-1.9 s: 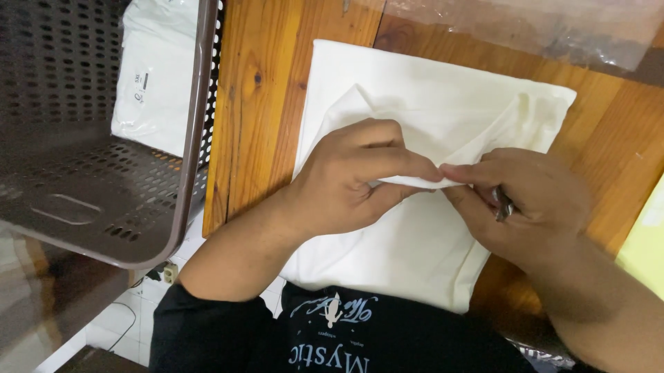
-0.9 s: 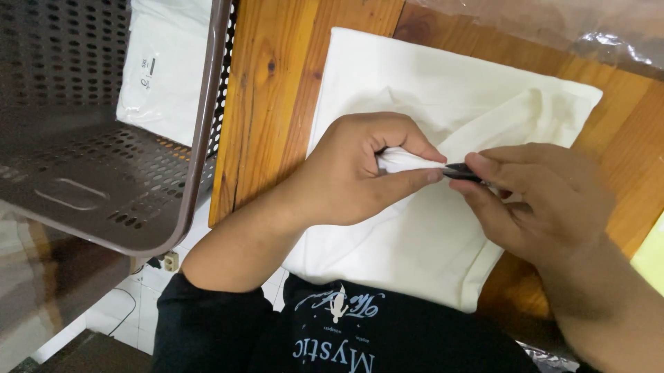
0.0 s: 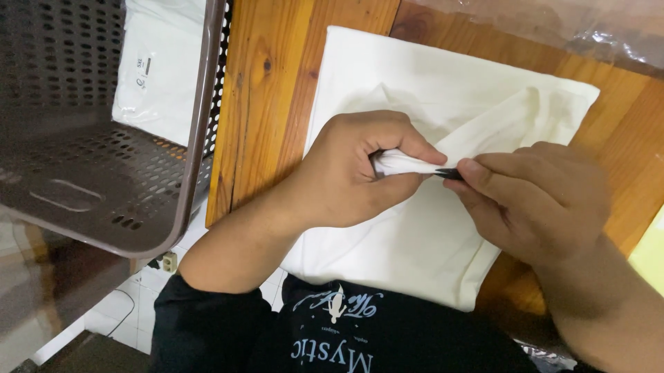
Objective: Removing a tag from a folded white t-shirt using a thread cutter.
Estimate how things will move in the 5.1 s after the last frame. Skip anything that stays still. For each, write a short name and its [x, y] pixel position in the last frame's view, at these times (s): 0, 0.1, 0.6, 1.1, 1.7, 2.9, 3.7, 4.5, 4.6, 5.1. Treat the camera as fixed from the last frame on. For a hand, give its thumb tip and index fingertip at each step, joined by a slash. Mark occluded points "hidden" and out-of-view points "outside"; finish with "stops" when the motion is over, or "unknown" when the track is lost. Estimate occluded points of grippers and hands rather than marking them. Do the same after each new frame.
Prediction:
black thread cutter: [456, 175] [457, 175] [460, 175] [459, 176] [456, 177] [447, 183] stops
left hand: [420, 172]/[439, 161] [418, 171]/[440, 160] [434, 176]/[440, 165] [428, 175]/[438, 165] [434, 179]/[436, 169] [432, 187]/[439, 182] stops
right hand: [449, 182]/[470, 171] [449, 182]/[473, 171] [451, 182]/[475, 171] [453, 184]/[473, 171] [449, 184]/[473, 170] [437, 187]/[462, 174] [435, 189]/[460, 173] stops

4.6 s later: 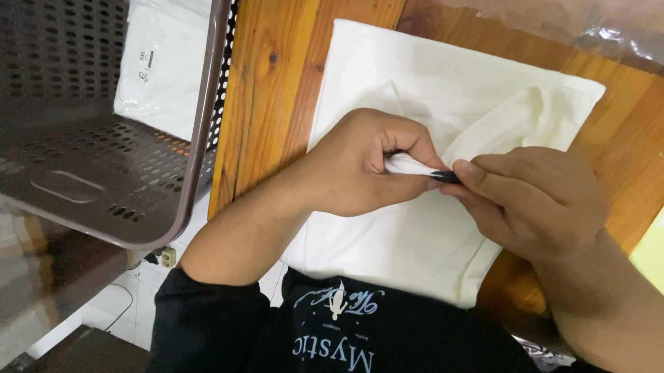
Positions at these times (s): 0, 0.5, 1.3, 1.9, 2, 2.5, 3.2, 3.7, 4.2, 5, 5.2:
left hand: [435, 179]/[447, 178] [434, 181]/[445, 181] [429, 181]/[443, 181] [428, 181]/[436, 187] [430, 182]/[439, 185] [427, 182]/[441, 182] [426, 184]/[438, 189] [426, 184]/[438, 187] [427, 186]/[436, 190] [425, 188]/[433, 192] [426, 188]/[431, 194]
right hand: [443, 183]/[466, 168] [442, 186]/[462, 167] [440, 188]/[462, 169] [440, 190]/[461, 169] [439, 192]/[459, 169] [441, 192]/[462, 171] [438, 191]/[459, 172] [439, 192]/[458, 172] [438, 191]/[456, 173] stops

